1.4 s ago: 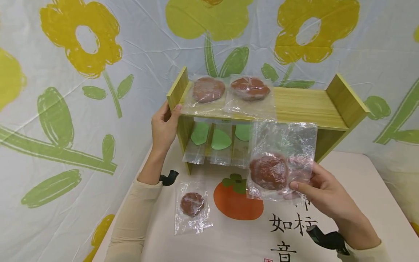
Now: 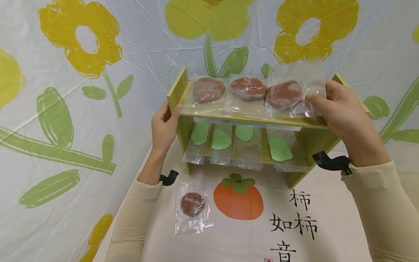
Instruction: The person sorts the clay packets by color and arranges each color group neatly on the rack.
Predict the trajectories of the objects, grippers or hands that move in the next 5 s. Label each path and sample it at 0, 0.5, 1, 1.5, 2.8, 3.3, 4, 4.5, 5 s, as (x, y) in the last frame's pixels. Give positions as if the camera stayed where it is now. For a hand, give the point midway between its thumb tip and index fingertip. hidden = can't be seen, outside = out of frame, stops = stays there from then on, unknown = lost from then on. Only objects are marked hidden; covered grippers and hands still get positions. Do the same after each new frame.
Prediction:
right hand: (307, 90) (318, 77) (316, 102) (274, 157) (217, 192) (211, 192) (207, 198) (207, 193) (206, 204)

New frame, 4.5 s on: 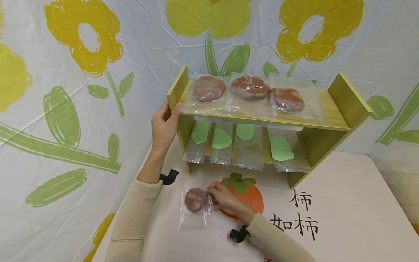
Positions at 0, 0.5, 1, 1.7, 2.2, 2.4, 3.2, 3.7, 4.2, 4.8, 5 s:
brown clay in clear packet: (196, 201) (195, 201) (197, 199) (201, 199) (207, 202) (209, 203) (242, 180) (286, 145) (343, 76) (330, 88) (324, 88)
right hand: (208, 191) (206, 203) (206, 201) (209, 202) (216, 205) (220, 206) (260, 187) (305, 153) (366, 83) (353, 77) (347, 81)

